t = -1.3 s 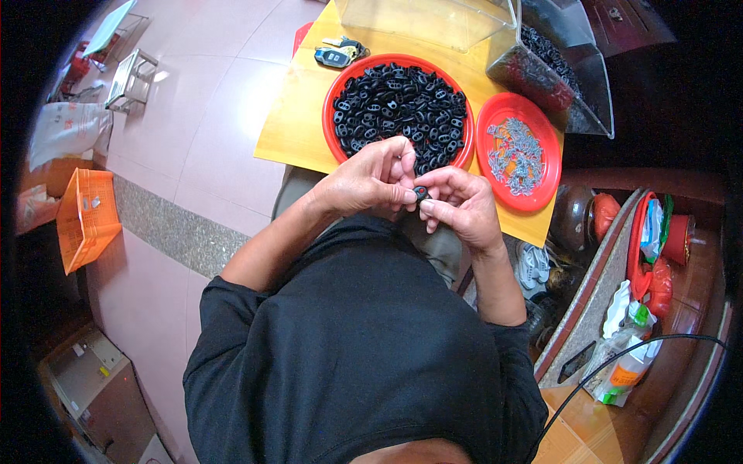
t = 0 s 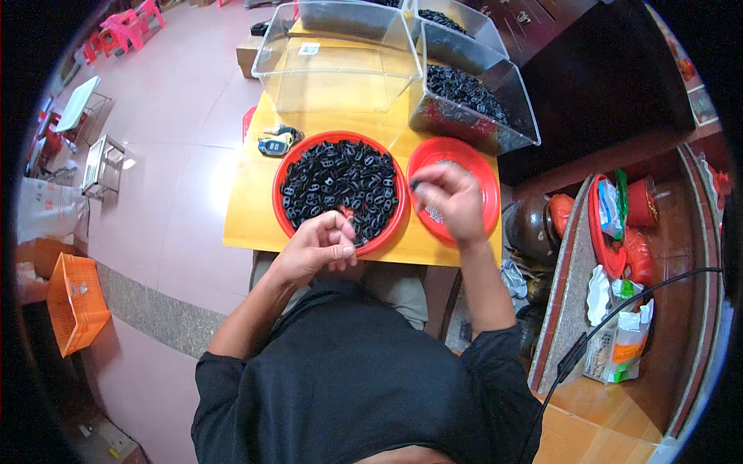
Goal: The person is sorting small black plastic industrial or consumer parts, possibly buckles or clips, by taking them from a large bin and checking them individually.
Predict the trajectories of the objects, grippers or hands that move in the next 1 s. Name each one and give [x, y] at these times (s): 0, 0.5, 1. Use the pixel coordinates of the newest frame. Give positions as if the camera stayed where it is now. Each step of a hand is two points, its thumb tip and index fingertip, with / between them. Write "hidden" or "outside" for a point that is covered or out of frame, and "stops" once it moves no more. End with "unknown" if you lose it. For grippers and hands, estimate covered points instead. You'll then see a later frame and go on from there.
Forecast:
left hand: [355, 247]/[350, 236] [303, 243]/[300, 240] [261, 273]/[260, 274]

